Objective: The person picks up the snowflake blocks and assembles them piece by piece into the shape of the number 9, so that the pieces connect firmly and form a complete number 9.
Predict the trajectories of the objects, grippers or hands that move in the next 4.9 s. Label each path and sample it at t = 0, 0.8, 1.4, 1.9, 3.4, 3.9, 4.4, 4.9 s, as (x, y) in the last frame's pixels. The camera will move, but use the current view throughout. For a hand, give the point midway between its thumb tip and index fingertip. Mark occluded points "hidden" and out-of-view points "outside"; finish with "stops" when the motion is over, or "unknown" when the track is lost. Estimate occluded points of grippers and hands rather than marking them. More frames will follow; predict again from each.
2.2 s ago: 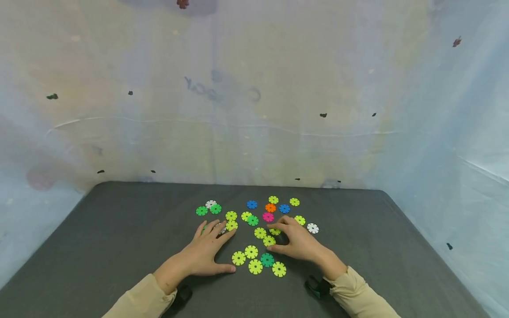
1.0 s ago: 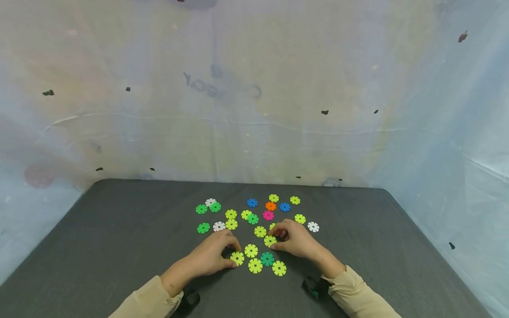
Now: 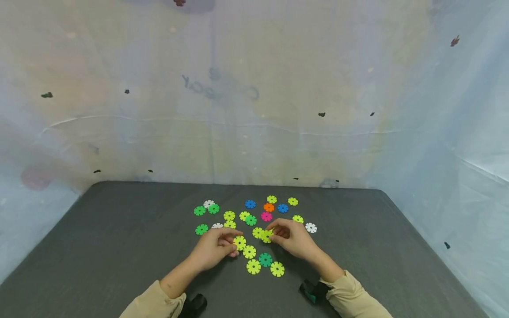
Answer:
yellow snowflake block: (239, 243) (246, 232) (250, 230) (250, 231) (246, 223) (242, 225) stops
yellow snowflake block: (267, 236) (264, 230) (262, 231) (261, 231) (256, 224) (252, 225) stops
left hand: (236, 242) (242, 231) (245, 230) (247, 230) (243, 225) (239, 225) stops
right hand: (264, 237) (264, 233) (261, 234) (260, 234) (258, 234) (257, 247) (256, 255) (259, 262)

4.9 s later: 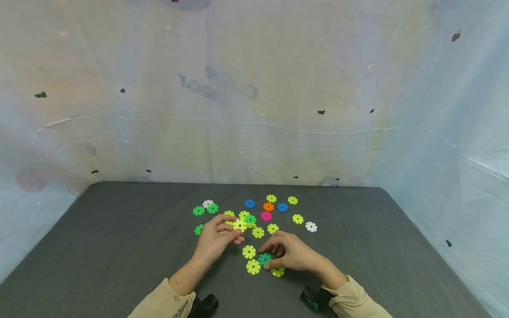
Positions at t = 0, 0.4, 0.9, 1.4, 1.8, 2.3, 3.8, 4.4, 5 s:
teal green snowflake block: (266, 260) (266, 259) (265, 261) (265, 258) (266, 252) (267, 246) (264, 234) stops
right hand: (259, 263) (259, 264) (259, 264) (259, 260) (261, 254) (262, 249) (260, 238) (263, 231) (263, 230)

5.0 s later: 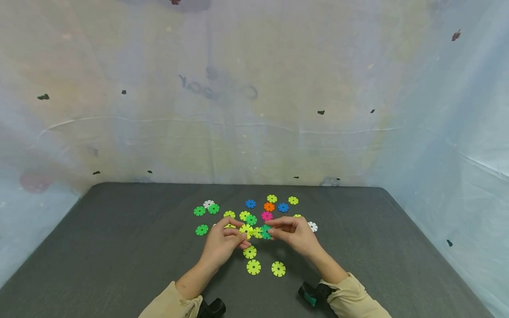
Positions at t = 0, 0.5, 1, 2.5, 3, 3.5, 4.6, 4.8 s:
yellow snowflake block: (247, 231) (248, 234) (248, 235) (241, 234) (239, 237) (235, 236) (227, 235) (227, 235)
yellow snowflake block: (256, 231) (258, 232) (257, 232) (251, 231) (249, 234) (245, 234) (237, 232) (237, 232)
teal green snowflake block: (266, 231) (267, 233) (267, 234) (261, 229) (258, 231) (254, 230) (246, 229) (246, 229)
left hand: (243, 231) (243, 233) (245, 235) (253, 228) (255, 231) (251, 231) (242, 229) (243, 229)
right hand: (264, 230) (265, 231) (263, 231) (258, 226) (256, 226) (258, 226) (254, 234) (253, 235)

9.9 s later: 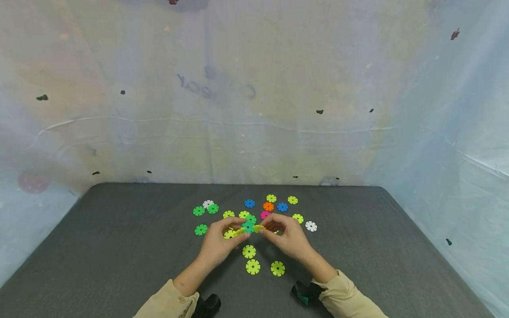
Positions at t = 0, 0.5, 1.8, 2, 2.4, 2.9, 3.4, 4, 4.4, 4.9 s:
yellow snowflake block: (258, 228) (256, 228) (254, 227) (254, 226) stops
left hand: (245, 229) (244, 229) (241, 227) (239, 226) stops
right hand: (255, 231) (253, 232) (252, 232) (251, 234) (250, 237) (246, 247) (244, 251) (243, 254) (247, 254) (252, 248)

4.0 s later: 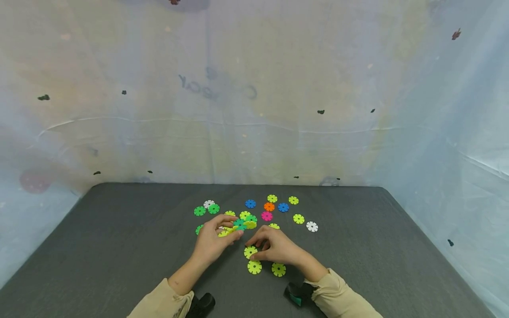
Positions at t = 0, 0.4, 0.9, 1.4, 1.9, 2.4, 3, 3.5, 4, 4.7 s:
yellow snowflake block: (251, 253) (254, 251) (257, 248) (260, 242) (264, 234) stops
right hand: (244, 255) (248, 254) (253, 248) (257, 240) (260, 233) (262, 228) stops

